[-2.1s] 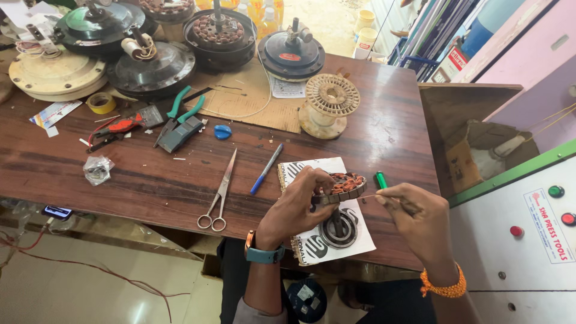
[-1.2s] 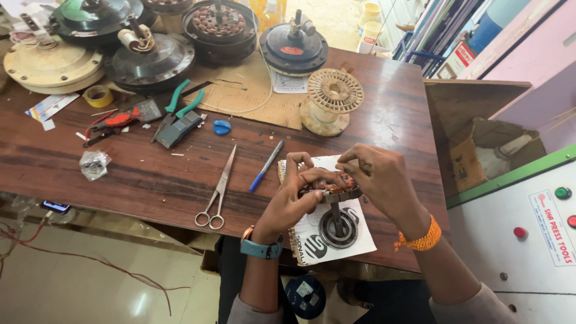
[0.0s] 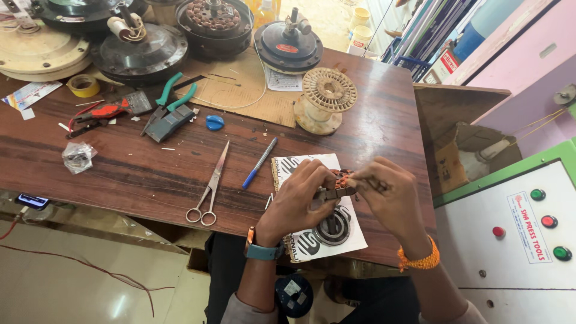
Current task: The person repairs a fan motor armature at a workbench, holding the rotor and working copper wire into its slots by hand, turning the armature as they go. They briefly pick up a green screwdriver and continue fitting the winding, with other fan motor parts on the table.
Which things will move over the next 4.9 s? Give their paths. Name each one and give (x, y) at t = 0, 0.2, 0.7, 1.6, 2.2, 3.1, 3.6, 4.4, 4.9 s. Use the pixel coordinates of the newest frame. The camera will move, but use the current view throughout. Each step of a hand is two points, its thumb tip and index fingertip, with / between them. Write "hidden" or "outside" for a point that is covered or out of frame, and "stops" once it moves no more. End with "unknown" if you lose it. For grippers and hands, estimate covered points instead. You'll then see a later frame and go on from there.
thin copper winding wire: (347, 180) (337, 176) (330, 186) (344, 180) (337, 166) (341, 218) (345, 223) (356, 164) (337, 200)
left hand: (336, 200)/(330, 184) (334, 202)/(330, 176) (325, 181)/(308, 159) (335, 202)/(333, 179) (332, 187)/(310, 139) (335, 211)/(336, 180) (331, 203)/(341, 177) (347, 200)/(339, 178) (333, 190)/(328, 159)
right hand: (349, 182)/(354, 178) (340, 176)/(342, 174) (336, 190)/(338, 185) (351, 182)/(352, 176) (339, 162)/(341, 157) (347, 222)/(348, 219) (352, 229)/(351, 223) (361, 160)/(361, 156) (339, 203)/(346, 201)

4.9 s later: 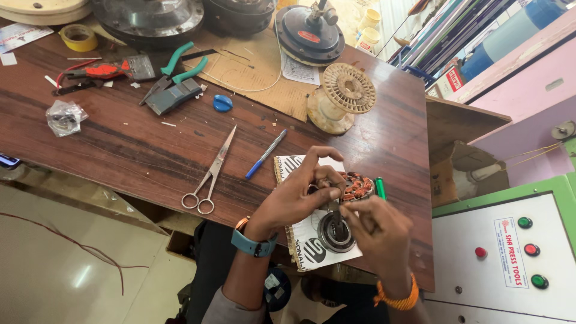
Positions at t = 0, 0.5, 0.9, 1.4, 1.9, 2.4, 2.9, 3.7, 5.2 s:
copper-wound fan armature with shaft: (346, 188) (344, 191) (345, 191) (344, 187) (342, 189) (329, 182) (323, 183) (336, 184) (335, 188)
thin copper winding wire: (339, 203) (332, 221) (362, 222) (359, 184) (354, 175) (341, 168) (330, 182) (338, 226) (343, 168)
left hand: (339, 193)/(337, 160) (341, 221)/(347, 181) (340, 212)/(352, 190) (348, 207)/(353, 183) (336, 214)/(354, 190) (331, 180)/(322, 131) (323, 169)/(314, 130) (332, 203)/(344, 158) (333, 180)/(323, 126)
right hand: (341, 207)/(349, 205) (336, 226)/(338, 220) (369, 225)/(369, 221) (362, 184)/(364, 183) (356, 170)/(360, 169) (345, 163)/(350, 160) (338, 185)/(345, 181) (345, 232)/(346, 233) (348, 166)/(353, 161)

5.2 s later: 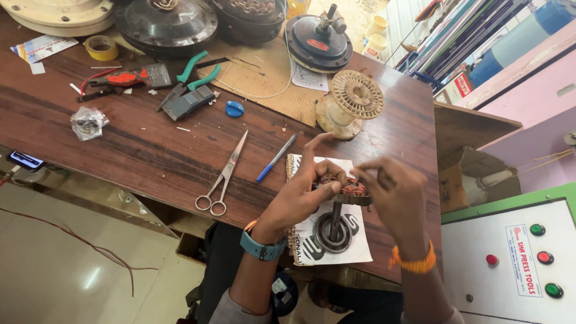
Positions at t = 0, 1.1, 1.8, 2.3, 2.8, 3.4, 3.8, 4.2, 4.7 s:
copper-wound fan armature with shaft: (344, 192) (334, 190) (324, 187) (332, 189) (331, 190) (329, 188) (324, 187) (335, 188) (336, 190)
thin copper winding wire: (351, 173) (313, 231) (325, 168) (309, 200) (310, 223) (348, 190) (327, 169) (321, 197) (328, 228)
left hand: (341, 184)/(332, 131) (320, 210)/(331, 181) (314, 199)/(327, 156) (313, 187)/(302, 137) (317, 214)/(325, 175) (320, 204)/(332, 179) (320, 185)/(299, 133) (318, 188)/(310, 141) (326, 212)/(331, 170)
right hand: (356, 171)/(361, 166) (319, 237)/(319, 235) (334, 167)/(333, 162) (311, 209)/(318, 203) (316, 233)/(318, 235) (353, 198)/(356, 193) (334, 170)/(337, 164) (323, 205)/(329, 199) (333, 234)/(337, 235)

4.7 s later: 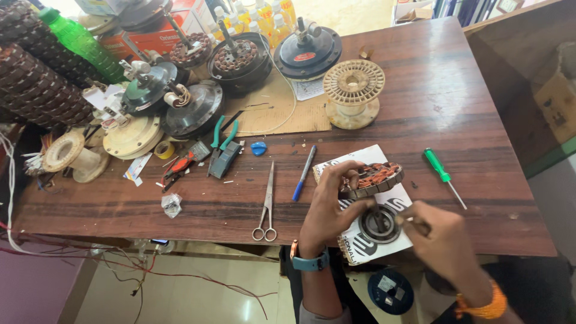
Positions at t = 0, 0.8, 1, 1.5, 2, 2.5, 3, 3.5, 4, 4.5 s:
thin copper winding wire: (392, 215) (358, 159) (360, 186) (399, 212) (378, 166) (365, 163) (373, 196) (408, 204) (389, 181) (381, 167)
left hand: (371, 204)/(357, 164) (349, 180)/(324, 142) (355, 179)/(327, 141) (379, 199)/(360, 155) (379, 194)/(358, 148) (356, 174)/(332, 139) (364, 180)/(363, 159) (389, 196)/(384, 164) (385, 197)/(381, 168) (381, 201)/(374, 168)
right hand: (399, 220)/(405, 220) (361, 156)/(366, 150) (369, 193)/(375, 183) (405, 216)/(410, 214) (378, 164)/(383, 160) (366, 162)/(374, 155) (378, 204)/(379, 197) (419, 207)/(419, 203) (391, 180)/(398, 176) (381, 164)/(386, 160)

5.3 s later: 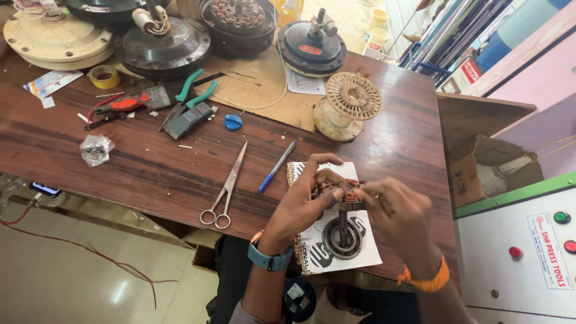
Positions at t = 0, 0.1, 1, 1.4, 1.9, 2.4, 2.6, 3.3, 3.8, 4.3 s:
thin copper winding wire: (355, 190) (351, 202) (339, 234) (374, 211) (352, 178) (346, 209) (337, 218) (373, 203) (361, 188) (349, 183)
left hand: (344, 192)/(340, 164) (343, 193)/(343, 174) (347, 219)/(349, 184) (339, 211)/(349, 191) (347, 219)/(333, 153) (340, 192)/(330, 150) (342, 194)/(344, 176) (355, 215)/(358, 189) (356, 218)/(353, 191) (344, 190)/(329, 169)
right hand: (356, 193)/(364, 192) (354, 205)/(361, 202) (340, 238)/(347, 241) (379, 217)/(386, 215) (351, 179)/(359, 177) (348, 212)/(356, 210) (338, 226)/(345, 223) (376, 205)/(383, 202) (364, 191)/(367, 185) (354, 185)/(359, 180)

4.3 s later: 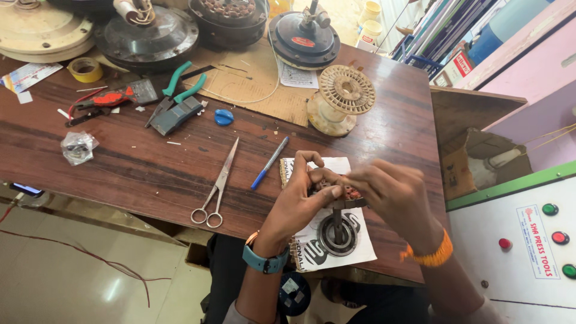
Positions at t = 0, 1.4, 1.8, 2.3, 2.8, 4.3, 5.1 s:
copper-wound fan armature with shaft: (339, 193) (348, 191) (351, 192) (349, 192) (354, 193) (347, 189) (342, 191)
thin copper winding wire: (344, 179) (366, 184) (377, 196) (365, 181) (378, 230) (346, 207) hidden
left hand: (338, 186)/(323, 165) (343, 209)/(349, 181) (347, 212)/(349, 187) (349, 210)/(351, 186) (352, 211)/(355, 184) (344, 187)/(340, 173) (337, 213)/(351, 181)
right hand: (349, 181)/(353, 176) (371, 185)/(376, 179) (383, 197)/(386, 192) (373, 183)/(375, 174) (387, 237)/(388, 231) (349, 211)/(357, 210) (365, 266)/(372, 266)

